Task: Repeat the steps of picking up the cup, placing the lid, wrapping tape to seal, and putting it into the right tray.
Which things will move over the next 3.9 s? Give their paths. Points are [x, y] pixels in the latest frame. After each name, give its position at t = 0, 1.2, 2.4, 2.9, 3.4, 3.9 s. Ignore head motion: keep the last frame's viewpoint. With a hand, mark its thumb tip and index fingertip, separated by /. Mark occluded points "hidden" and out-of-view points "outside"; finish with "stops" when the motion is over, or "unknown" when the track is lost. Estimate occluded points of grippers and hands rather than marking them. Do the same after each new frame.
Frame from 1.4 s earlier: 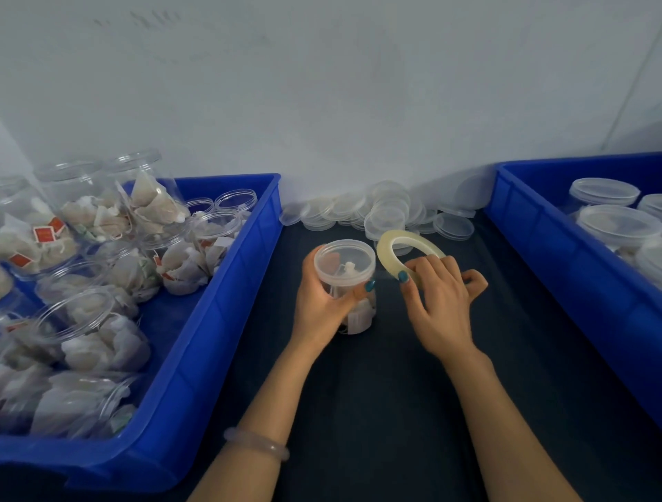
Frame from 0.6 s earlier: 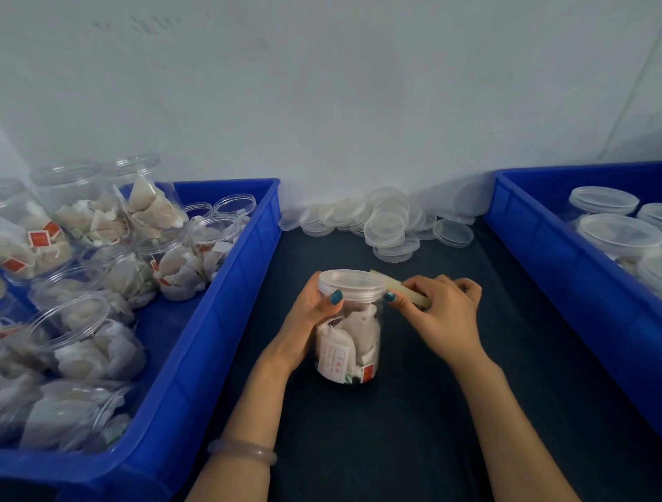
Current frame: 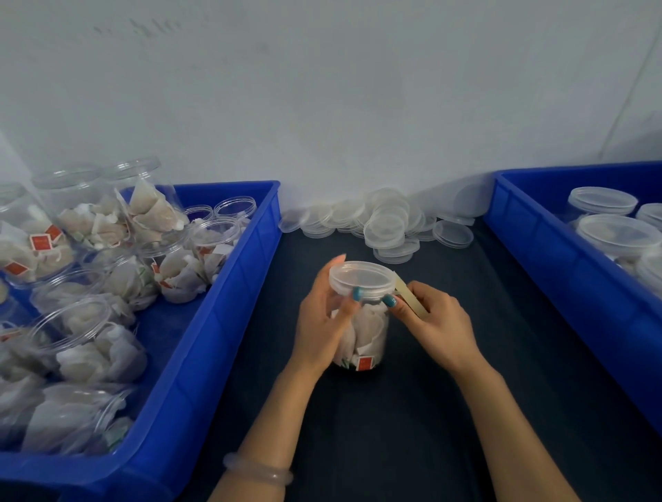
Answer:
clear jar of tea bags: [360, 316] [368, 314] [358, 314] [361, 325] [358, 323] [370, 342]
roll of clear tape: [410, 296] [417, 289] [417, 265] [408, 274] [418, 256] [461, 258]
left hand: [366, 289]/[349, 260] [386, 328]/[358, 271] [356, 325]/[358, 265] [414, 312]/[362, 273] [393, 290]/[371, 266] [405, 309]/[388, 288]
right hand: [384, 293]/[406, 316] [394, 296]/[413, 304] [403, 286]/[404, 291] [402, 285]/[402, 299] [411, 290]/[406, 295] [443, 259]/[443, 269]

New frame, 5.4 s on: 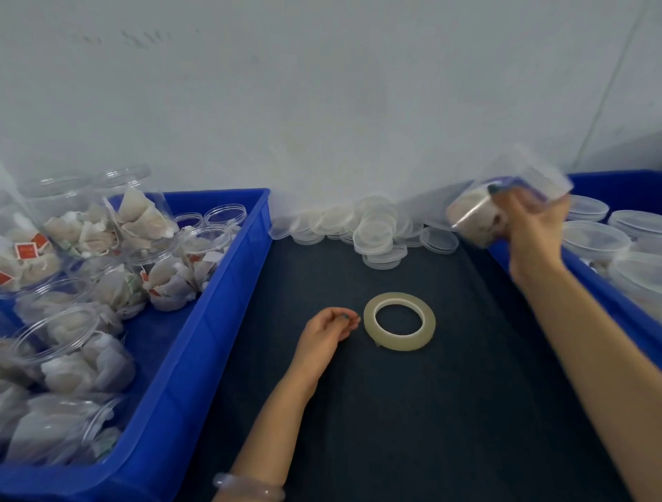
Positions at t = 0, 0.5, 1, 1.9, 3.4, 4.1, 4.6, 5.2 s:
clear jar of tea bags: [505, 197] [559, 190] [576, 196] [550, 223] [557, 227] stops
clear jar of tea bags: [207, 257] [207, 257] [207, 257] [207, 257] [255, 221] [316, 296] [328, 301] [337, 308]
translucent plastic lid: hidden hidden hidden hidden hidden hidden [374, 242] [334, 280]
left hand: [344, 318]/[358, 317] [346, 321]/[359, 319] [347, 322]/[360, 320] [357, 391]/[367, 372] [256, 220]/[263, 216] [342, 299]/[301, 263] [353, 307]/[313, 267] [367, 314]/[315, 255]
right hand: [488, 190]/[534, 186] [538, 172]/[596, 175] [544, 200]/[627, 177] [544, 221]/[578, 217] [240, 250]/[267, 210] [389, 281]/[391, 248] [388, 237]/[392, 237] [336, 261]/[316, 255]

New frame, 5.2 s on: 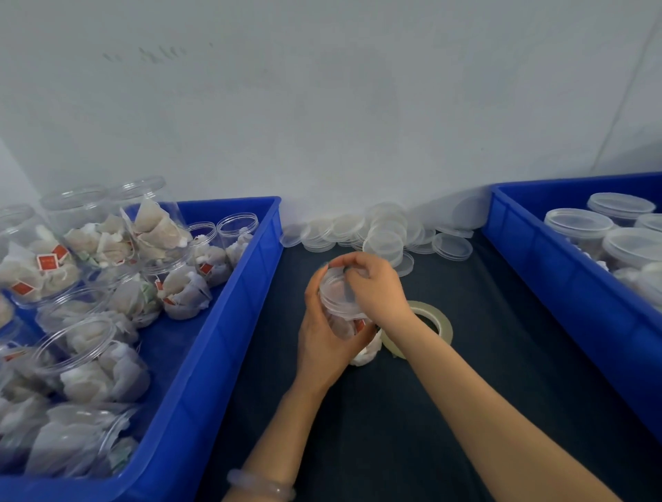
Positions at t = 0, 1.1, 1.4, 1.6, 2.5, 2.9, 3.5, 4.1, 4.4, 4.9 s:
roll of clear tape: [417, 329] [417, 329] [417, 329] [417, 329] [421, 329] [422, 312] [416, 288] [409, 293] [436, 293] [427, 290]
translucent plastic lid: [346, 291] [361, 295] [359, 296] [357, 296] [353, 296] stops
left hand: [380, 324]/[326, 265] [381, 318]/[345, 268] [332, 302]/[310, 268] [319, 288]/[316, 276] [379, 316]/[340, 264] [374, 314]/[335, 268] [393, 318]/[380, 303] [374, 313]/[370, 308] [391, 321]/[382, 316] [388, 321]/[379, 319]
right hand: [348, 270]/[327, 265] [353, 350]/[361, 289] [348, 356]/[362, 291] [346, 356]/[361, 291] [403, 369]/[408, 319] [420, 316]/[426, 321] [400, 328]/[392, 290] [398, 332]/[393, 297] [412, 313]/[416, 295] [411, 334]/[403, 294]

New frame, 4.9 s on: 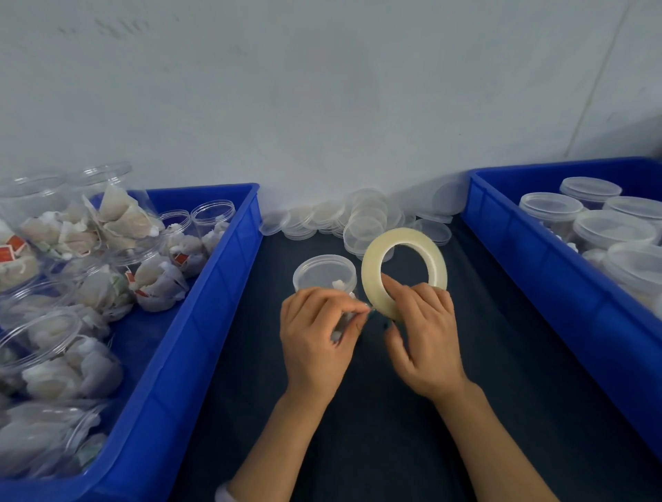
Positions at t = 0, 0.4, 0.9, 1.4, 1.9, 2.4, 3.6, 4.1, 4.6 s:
roll of clear tape: [404, 274] [417, 270] [427, 267] [413, 257] [403, 262] [391, 281] [401, 281] [407, 276] [400, 273]
clear jar of tea bags: [328, 299] [328, 299] [328, 299] [328, 299] [333, 300] [342, 304] [348, 311] stops
translucent plastic lid: [325, 275] [325, 275] [325, 275] [325, 275] [333, 273] [341, 277] [346, 287] [352, 287] [355, 281]
left hand: [366, 305]/[357, 303] [321, 311]/[316, 312] [286, 310]/[283, 298] [324, 297]/[297, 261] [333, 288]/[329, 258] [349, 305]/[340, 261] [395, 328]/[325, 255] [367, 317]/[351, 258] [394, 300]/[358, 253]
right hand: [389, 317]/[381, 278] [390, 292]/[419, 303] [387, 288]/[422, 295] [378, 271]/[405, 276] [378, 270]/[399, 277] [373, 279]/[384, 292] [389, 286]/[391, 305] [401, 289]/[406, 299] [392, 289]/[395, 291]

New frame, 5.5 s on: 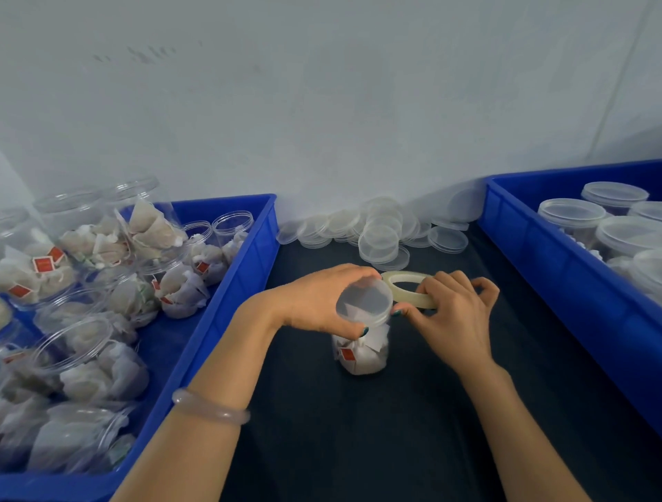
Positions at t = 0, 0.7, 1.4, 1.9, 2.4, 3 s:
roll of clear tape: [413, 289] [409, 288] [419, 270] [410, 317] stops
clear jar of tea bags: [362, 326] [362, 328] [363, 336] [363, 332] [447, 251] [614, 200]
translucent plastic lid: [364, 299] [367, 296] [371, 302] [365, 307] [471, 224] [644, 164]
left hand: [360, 328]/[378, 277] [397, 310]/[373, 275] [398, 315]/[380, 285] [345, 281]/[365, 284] [352, 320]/[368, 317] [355, 325]/[367, 319]
right hand: [393, 297]/[424, 309] [402, 296]/[404, 303] [408, 275]/[416, 299] [369, 356]/[367, 304] [424, 268]/[464, 237] [575, 193]/outside

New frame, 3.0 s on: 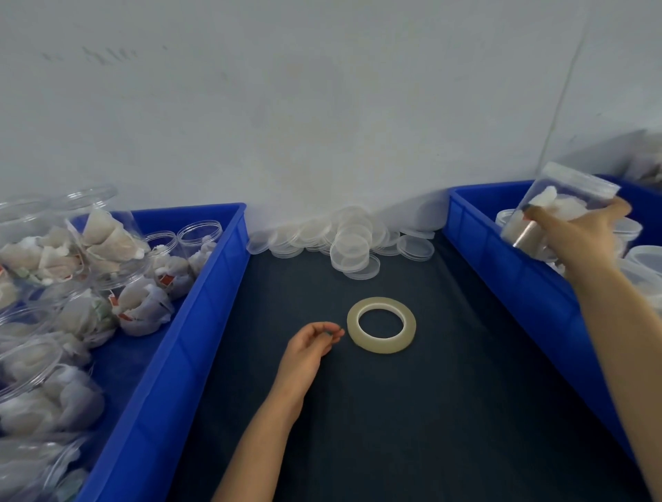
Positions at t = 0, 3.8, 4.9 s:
clear jar of tea bags: [559, 212] [552, 257] [552, 257]
translucent plastic lid: [581, 180] [553, 242] [553, 242]
translucent plastic lid: hidden [351, 252] [354, 291]
left hand: [328, 335]/[340, 329] [290, 305]/[247, 260] [339, 318]/[299, 280]
right hand: [526, 205]/[597, 200] [358, 296]/[351, 263] [349, 315]/[363, 301]

